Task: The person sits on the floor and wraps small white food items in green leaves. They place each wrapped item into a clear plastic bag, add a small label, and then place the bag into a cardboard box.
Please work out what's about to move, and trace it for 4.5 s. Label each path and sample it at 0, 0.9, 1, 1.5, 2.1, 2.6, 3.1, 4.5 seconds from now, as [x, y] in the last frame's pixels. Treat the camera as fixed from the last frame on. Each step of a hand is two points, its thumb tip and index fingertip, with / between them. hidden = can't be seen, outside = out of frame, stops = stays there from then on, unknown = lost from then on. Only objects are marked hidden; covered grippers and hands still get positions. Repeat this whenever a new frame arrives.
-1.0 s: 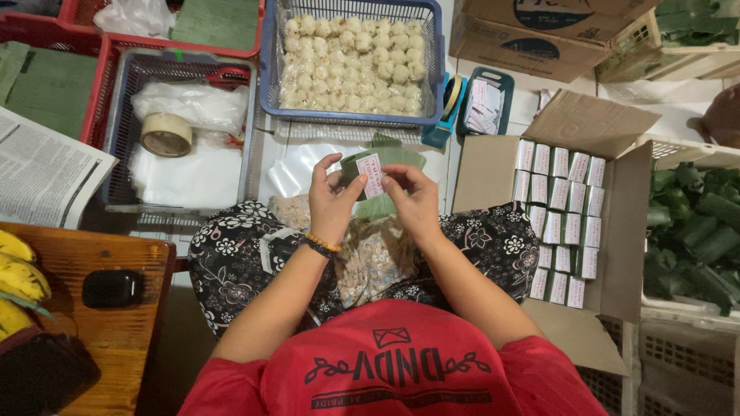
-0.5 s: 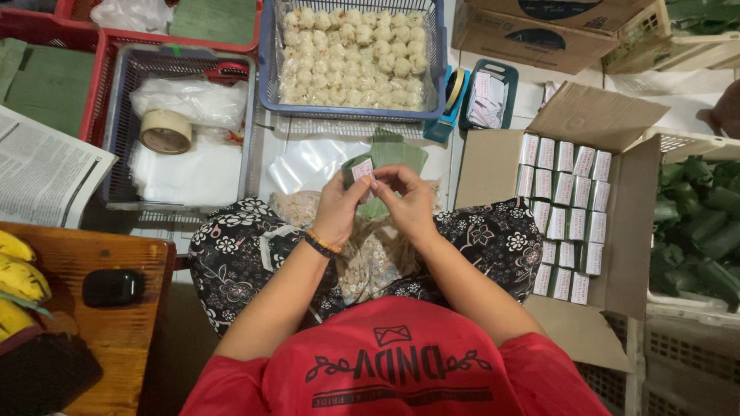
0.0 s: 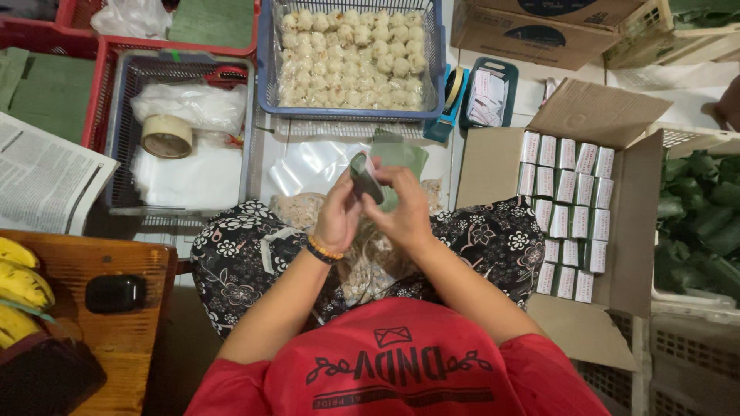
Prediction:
green leaf-wrapped packet with label: [365, 178] [366, 174] [365, 177] [370, 181] [381, 185] [379, 189] [370, 182] [374, 203]
left hand: [350, 182]/[363, 157] [369, 189]/[351, 146] [372, 189]/[358, 145] [372, 174]/[369, 167] [380, 184]/[372, 177] [379, 188]/[372, 182] [371, 182]/[362, 176] [369, 200]/[365, 189]
right hand: [366, 196]/[375, 173] [383, 181]/[383, 164] [383, 183]/[381, 166] [393, 185]/[383, 169] [477, 95]/[469, 102] [449, 123]/[448, 130] [455, 111]/[457, 129] [379, 221]/[395, 185]

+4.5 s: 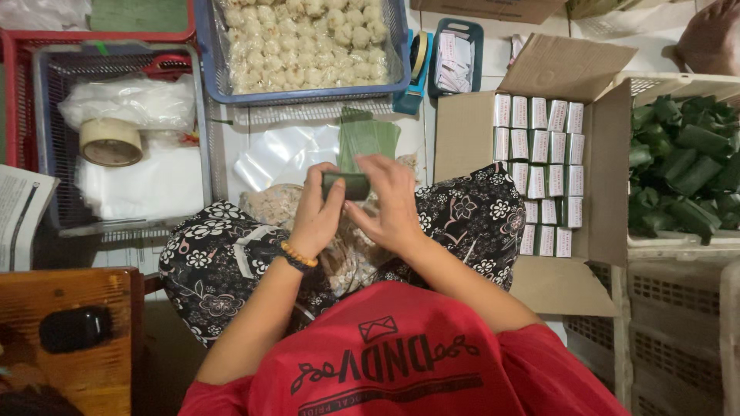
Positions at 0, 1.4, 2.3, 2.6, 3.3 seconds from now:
green leaf-wrapped packet with label: [346, 186] [550, 218] hidden hidden hidden
left hand: [341, 183]/[335, 171] [385, 247]/[389, 192] [378, 227]/[382, 201] [379, 222]/[382, 197] [376, 164]/[353, 129]
right hand: [353, 205]/[364, 165] [542, 224]/[553, 230] [422, 163]/[422, 150] [423, 172]/[430, 156] [374, 154]/[370, 147]

